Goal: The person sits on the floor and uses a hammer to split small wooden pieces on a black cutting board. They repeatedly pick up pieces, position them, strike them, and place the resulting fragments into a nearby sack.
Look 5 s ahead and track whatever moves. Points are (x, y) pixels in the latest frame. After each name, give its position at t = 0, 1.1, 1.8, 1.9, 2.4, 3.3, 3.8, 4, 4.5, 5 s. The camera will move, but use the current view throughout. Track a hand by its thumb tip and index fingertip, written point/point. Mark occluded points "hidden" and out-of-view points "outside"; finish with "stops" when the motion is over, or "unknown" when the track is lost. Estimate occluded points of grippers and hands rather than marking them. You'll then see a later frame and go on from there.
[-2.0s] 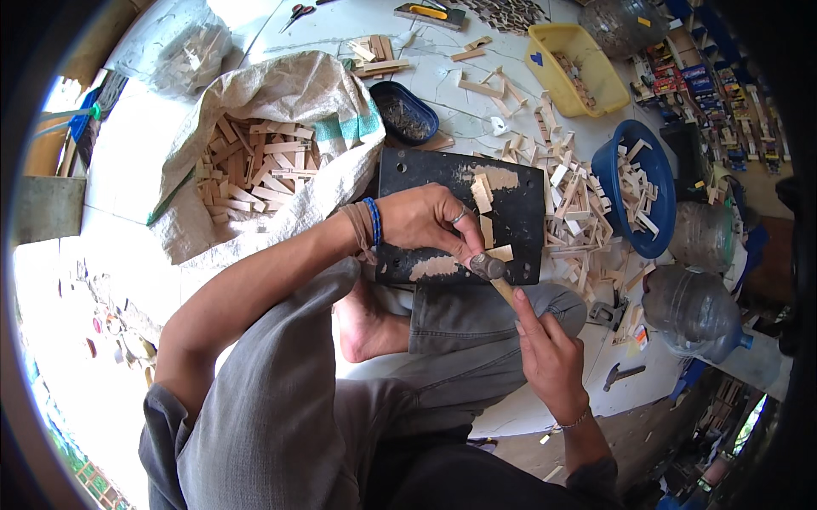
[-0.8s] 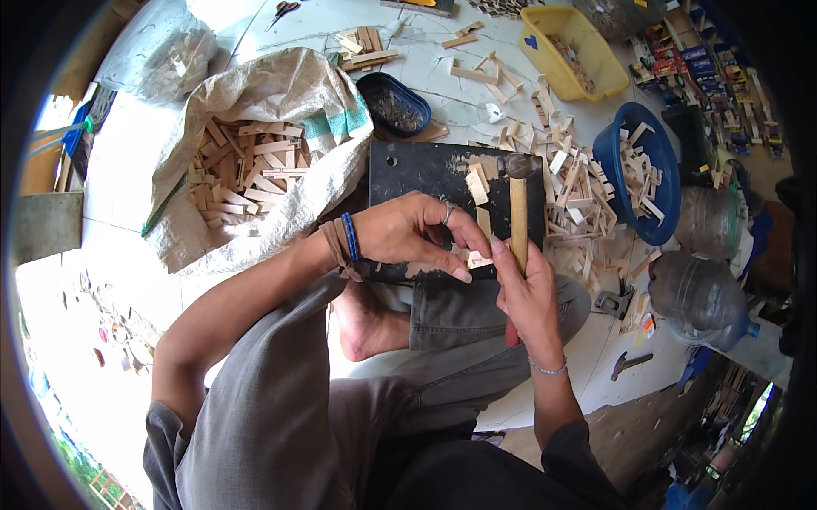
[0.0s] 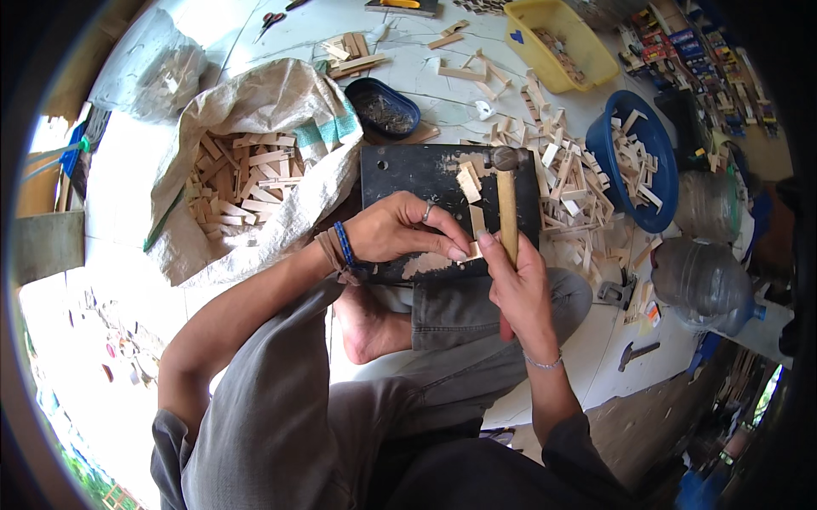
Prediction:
wooden-handled ball-peen hammer: (508, 231) (519, 238) (523, 237) (520, 237) (509, 254) (462, 242) (484, 245) (504, 254) (521, 280) (535, 290)
joined wooden slat assembly: (470, 252) (475, 255) (475, 250) (472, 248) (452, 245) (416, 235) (425, 251) (444, 254) (464, 308) (470, 318)
left hand: (452, 255)/(465, 252) (465, 268)/(469, 245) (463, 269)/(465, 235) (462, 270)/(463, 236) (439, 241)/(449, 223) (415, 229)/(430, 212) (414, 222)/(422, 202) (425, 244)/(436, 219) (445, 290)/(474, 277) (448, 295)/(484, 285)
right hand: (483, 234)/(483, 251) (496, 236)/(494, 254) (497, 237)/(493, 254) (494, 236)/(491, 252) (489, 254)/(481, 261) (441, 249)/(442, 246) (462, 257)/(450, 244) (473, 268)/(462, 257) (479, 318)/(465, 291) (495, 314)/(475, 304)

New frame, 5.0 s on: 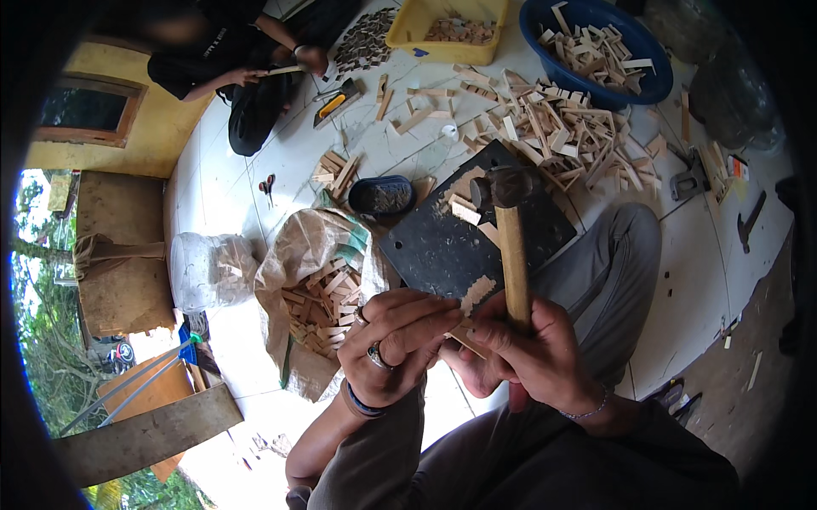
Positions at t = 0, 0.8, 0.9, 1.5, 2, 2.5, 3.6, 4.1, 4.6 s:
wooden-handled ball-peen hammer: (517, 283) (526, 279) (525, 279) (537, 254) (528, 261) (517, 260) (580, 229) (523, 254) (535, 242)
joined wooden slat assembly: (465, 339) (479, 314) (480, 309) (481, 270) (485, 268) stops
left hand: (448, 329)/(452, 312) (462, 319)/(466, 290) (461, 313)/(466, 284) (468, 270)/(468, 254) (472, 266)/(470, 250) (468, 260)/(468, 249) (467, 258)/(468, 245) (467, 258)/(468, 248) (470, 265)/(467, 253)
right hand: (479, 328)/(471, 324) (487, 299)/(488, 303) (489, 292)/(488, 298) (518, 264)/(510, 260) (550, 277)/(521, 237) (547, 272)/(513, 236) (571, 251)/(553, 208) (553, 266)/(530, 231) (539, 258)/(524, 220)

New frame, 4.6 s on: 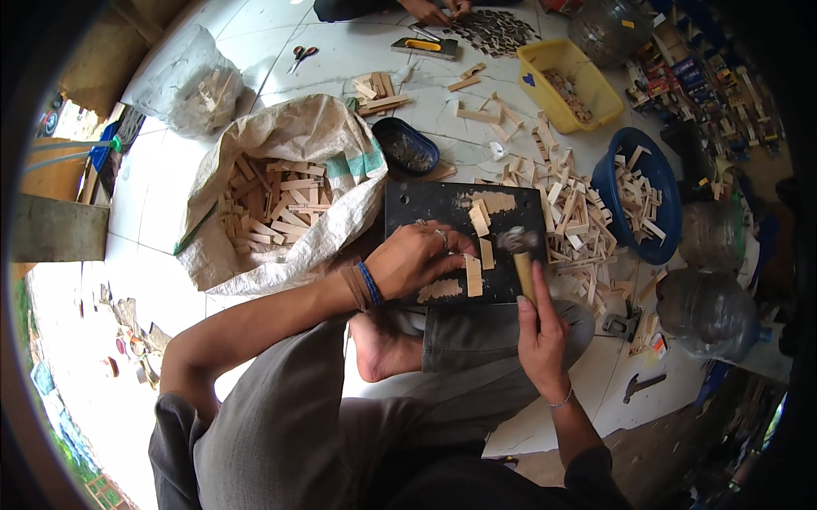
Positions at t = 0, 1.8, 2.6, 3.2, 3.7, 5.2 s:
wooden-handled ball-peen hammer: (529, 286) (535, 298) (524, 296) (521, 287) (543, 270) (532, 294)
joined wooden slat assembly: (472, 274) (491, 328) (488, 327) (477, 315) (456, 260) (428, 226)
left hand: (459, 264)/(462, 252) (464, 339)/(499, 315) (471, 341)/(497, 312) (455, 318)/(481, 295) (426, 268)/(453, 238) (423, 234)/(452, 222)
right hand: (522, 299)/(534, 264) (523, 327)/(500, 325) (506, 334)/(492, 316) (502, 318)/(487, 306) (539, 273)/(518, 262) (408, 310)/(445, 277)

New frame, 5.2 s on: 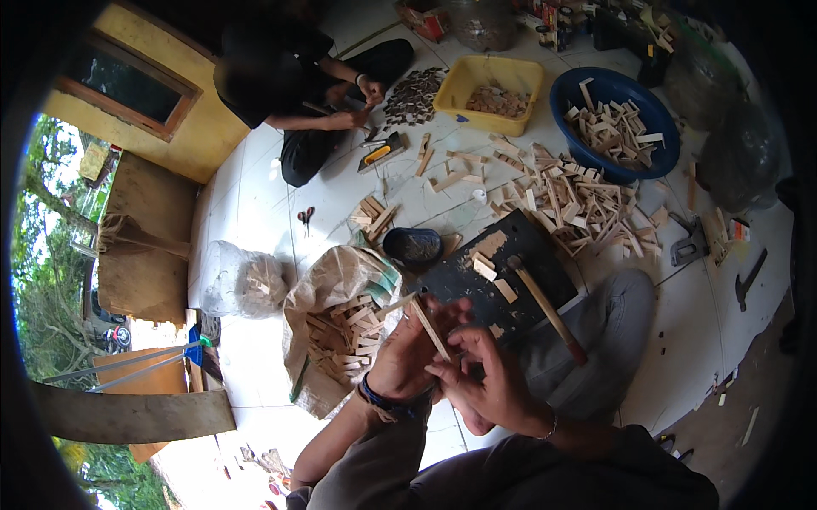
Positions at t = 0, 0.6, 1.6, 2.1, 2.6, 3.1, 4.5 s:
joined wooden slat assembly: (419, 310) (476, 313) (413, 299) (395, 315) (399, 308) (403, 300) (429, 305)
short flat wooden slat: (506, 291) (483, 309) (450, 316) (433, 327) (434, 320) (423, 310) (469, 315)
left hand: (417, 318)/(439, 295) (479, 322)/(480, 281) (415, 310)/(407, 277) (405, 329)/(385, 310) (420, 329)/(412, 291) (406, 307)/(411, 282) (410, 312)/(406, 271)
right hand: (434, 371)/(453, 336) (486, 320)/(488, 296) (460, 335)/(454, 316) (432, 350)/(441, 326) (435, 344)/(445, 320) (437, 342)/(439, 291) (471, 341)/(462, 303)

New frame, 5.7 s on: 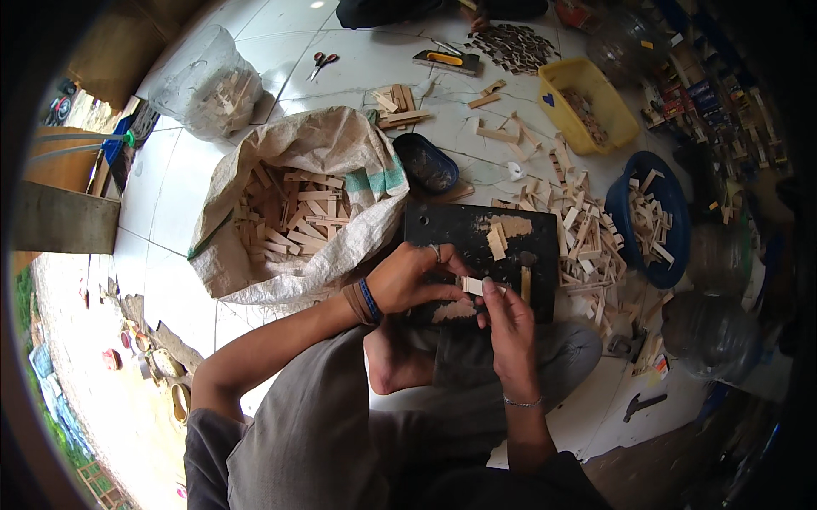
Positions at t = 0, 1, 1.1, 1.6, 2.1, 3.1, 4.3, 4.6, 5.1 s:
joined wooden slat assembly: (467, 288) (475, 286) (476, 287) (476, 286) (475, 288) (474, 286) (475, 283) (475, 283) (484, 282)
left hand: (461, 297)/(459, 273) (473, 300)/(465, 271) (473, 299)/(466, 271) (472, 297)/(469, 272) (433, 158)/(433, 157) (434, 167)/(443, 161) (459, 274)/(468, 268) (458, 275)/(469, 269) (446, 288)/(471, 275)

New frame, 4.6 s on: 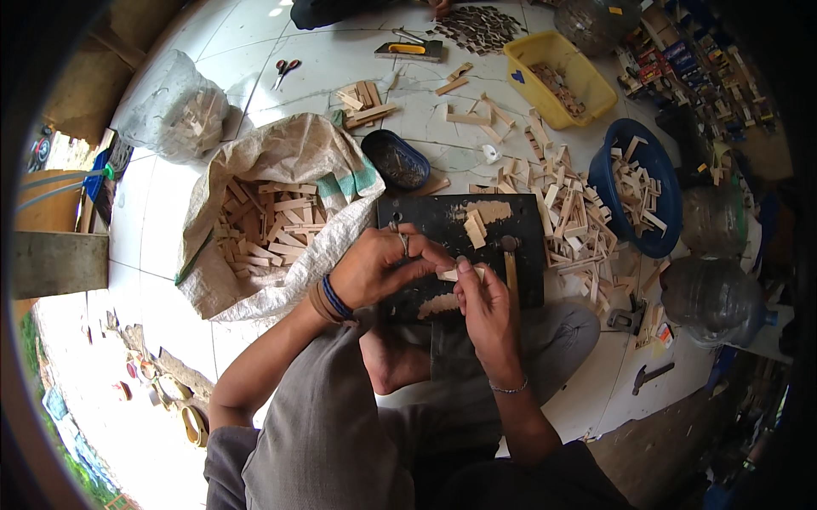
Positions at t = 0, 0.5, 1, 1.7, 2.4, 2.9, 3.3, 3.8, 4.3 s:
wooden-handled ball-peen hammer: (513, 288) (513, 288) (513, 288) (540, 295) (509, 326) (532, 319) (539, 307) (492, 246) (497, 239)
short flat wooden slat: (448, 274) (455, 273) (461, 273) (466, 278) (469, 277) (470, 277) (470, 278) (463, 277) (465, 272)
left hand: (435, 270)/(445, 263) (426, 283)/(449, 268) (420, 286)/(444, 269) (436, 283)/(433, 256) (441, 280)/(434, 262) (443, 277)/(435, 263) (444, 278)/(435, 261) (442, 291)/(444, 260) (454, 289)/(454, 263)
right hand: (462, 263)/(456, 287) (457, 264)/(451, 282) (480, 281)/(477, 279) (538, 333)/(548, 309) (532, 365)/(531, 330) (539, 362)/(543, 324) (536, 337)/(543, 303) (469, 272)/(472, 284) (477, 264)/(481, 279)

